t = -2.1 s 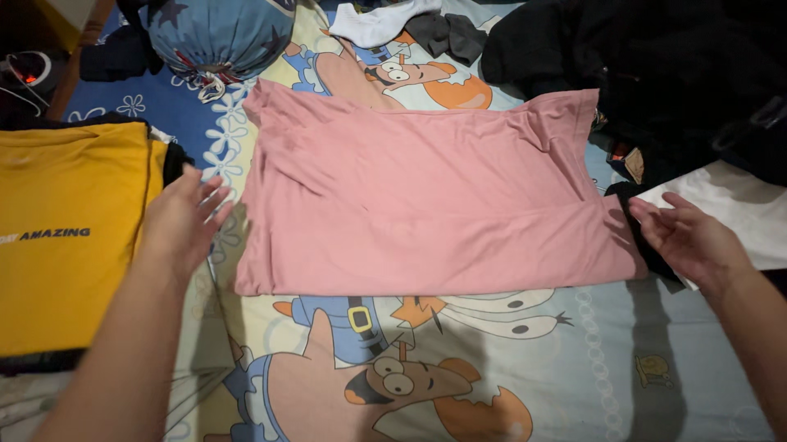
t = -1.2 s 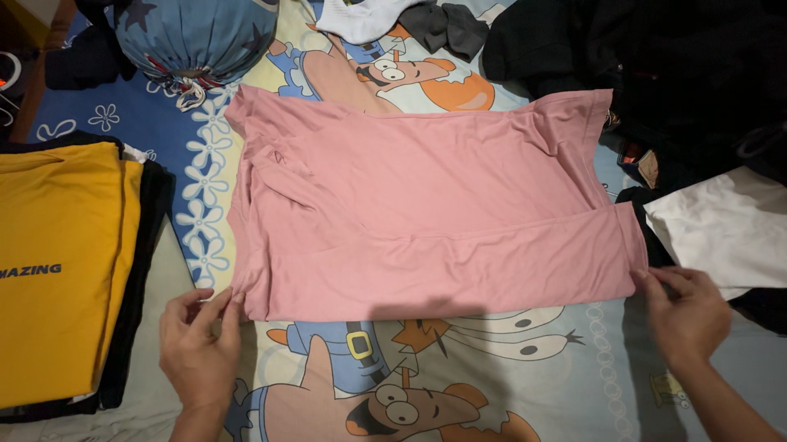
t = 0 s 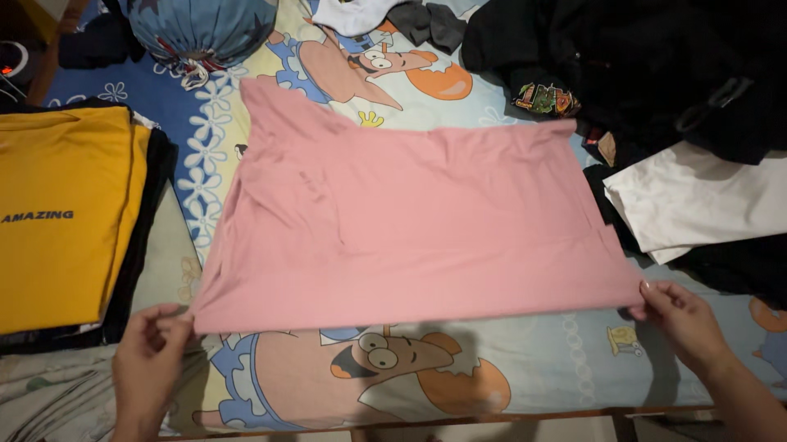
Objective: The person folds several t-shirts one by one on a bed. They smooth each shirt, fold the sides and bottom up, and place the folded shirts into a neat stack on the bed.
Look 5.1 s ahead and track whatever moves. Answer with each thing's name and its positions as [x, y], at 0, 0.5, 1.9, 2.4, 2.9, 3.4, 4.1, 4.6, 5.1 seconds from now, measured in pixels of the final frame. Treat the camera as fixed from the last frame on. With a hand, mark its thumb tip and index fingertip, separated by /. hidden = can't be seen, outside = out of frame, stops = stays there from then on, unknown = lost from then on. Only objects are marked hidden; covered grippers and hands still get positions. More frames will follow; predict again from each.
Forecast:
pink t-shirt: [416, 223] [421, 245] [421, 245] [413, 255] [414, 247] [427, 252] [431, 249] [428, 247] [426, 243]
left hand: [189, 323]/[181, 312] [198, 344]/[190, 332] [297, 297]/[304, 289] [237, 288]/[310, 294] [219, 283]/[294, 285] [259, 294]/[250, 327] [264, 289]/[237, 307] [226, 289]/[228, 301] [235, 313]/[224, 294]
right hand: [647, 289]/[638, 294] [657, 298]/[658, 302] [326, 247]/[344, 227] [310, 237]/[320, 224] [324, 297]/[314, 285] [342, 307]/[356, 301] [344, 284]/[361, 295] [345, 281]/[355, 294] [342, 304]/[360, 285]

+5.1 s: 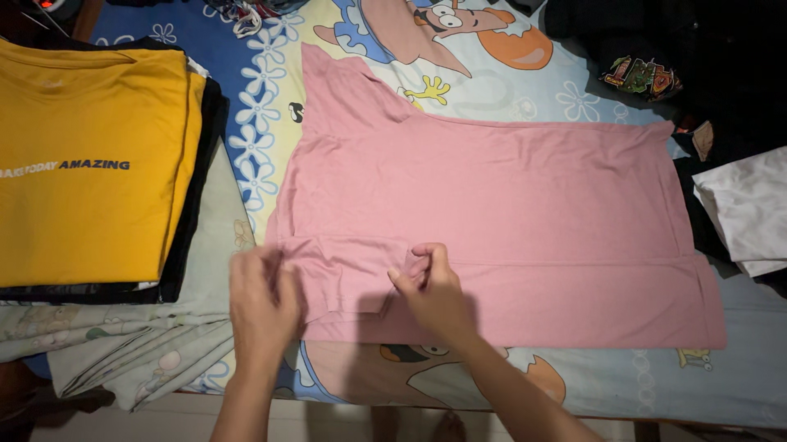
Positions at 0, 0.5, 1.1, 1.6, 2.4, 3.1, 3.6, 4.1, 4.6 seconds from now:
pink t-shirt: [482, 226] [471, 227] [474, 229] [474, 229] [494, 232] [479, 239] [479, 245] stops
left hand: [287, 275]/[277, 254] [304, 317]/[297, 311] [349, 290]/[336, 251] [339, 215]/[301, 180] [356, 43]/[346, 47] [261, 189]/[277, 175] [269, 245]/[285, 227] [290, 173]/[255, 186] [266, 164]/[257, 155]
right hand: [392, 280]/[410, 262] [380, 306]/[372, 293] [355, 306]/[355, 265] [478, 240]/[487, 199] [664, 127]/[675, 97] [706, 221]/[713, 217] [690, 258]/[690, 252] [590, 218]/[609, 183] [672, 185]/[681, 181]

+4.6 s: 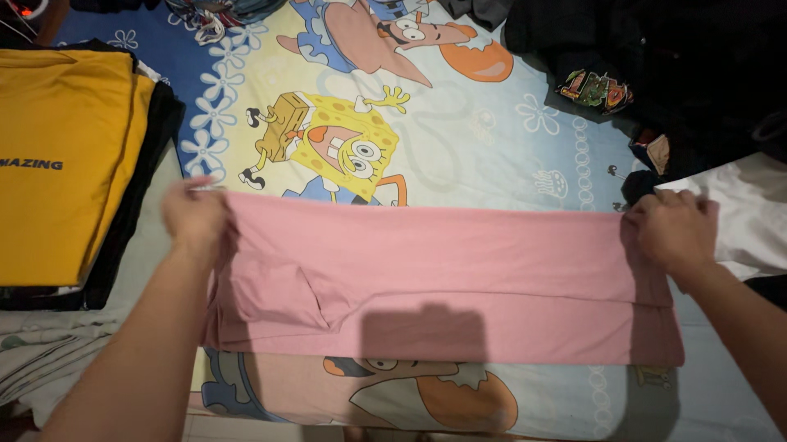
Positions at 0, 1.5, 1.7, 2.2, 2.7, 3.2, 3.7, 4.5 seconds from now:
pink t-shirt: [440, 282] [443, 287] [438, 285] [439, 284] [439, 284] [445, 293] [504, 272] [566, 291]
left hand: [221, 196]/[212, 187] [250, 259]/[242, 236] [247, 271]/[253, 252] [321, 255]/[304, 224] [255, 255]/[215, 227] [260, 286]/[241, 278] [487, 274]/[471, 232] [703, 320]/[658, 260]
right hand: [631, 217]/[640, 213] [333, 251]/[343, 236] [329, 269]/[338, 252] [351, 253]/[361, 221] [590, 242]/[618, 218] [350, 287]/[358, 256] [488, 239]/[430, 219] [761, 295]/[667, 260]

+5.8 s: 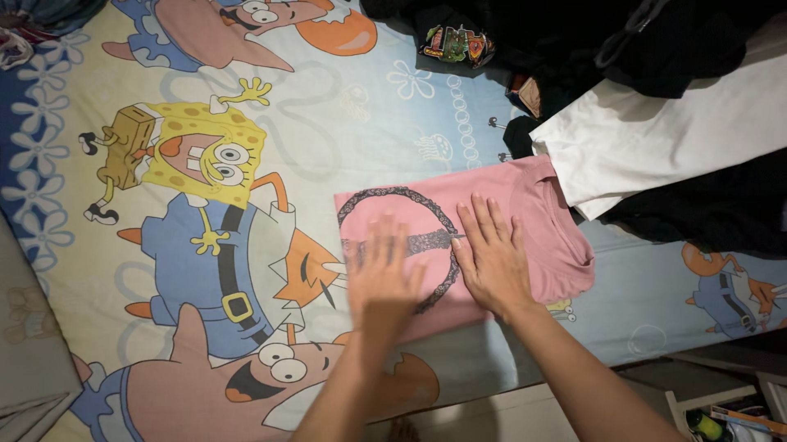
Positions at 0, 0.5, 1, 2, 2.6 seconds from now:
pink t-shirt: [453, 248] [453, 248] [406, 264] outside outside
left hand: [423, 259]/[401, 221] [356, 265]/[315, 243] [298, 296]/[286, 242] outside outside
right hand: [457, 244]/[464, 204] [486, 268]/[505, 232] [386, 345]/[388, 318] outside outside

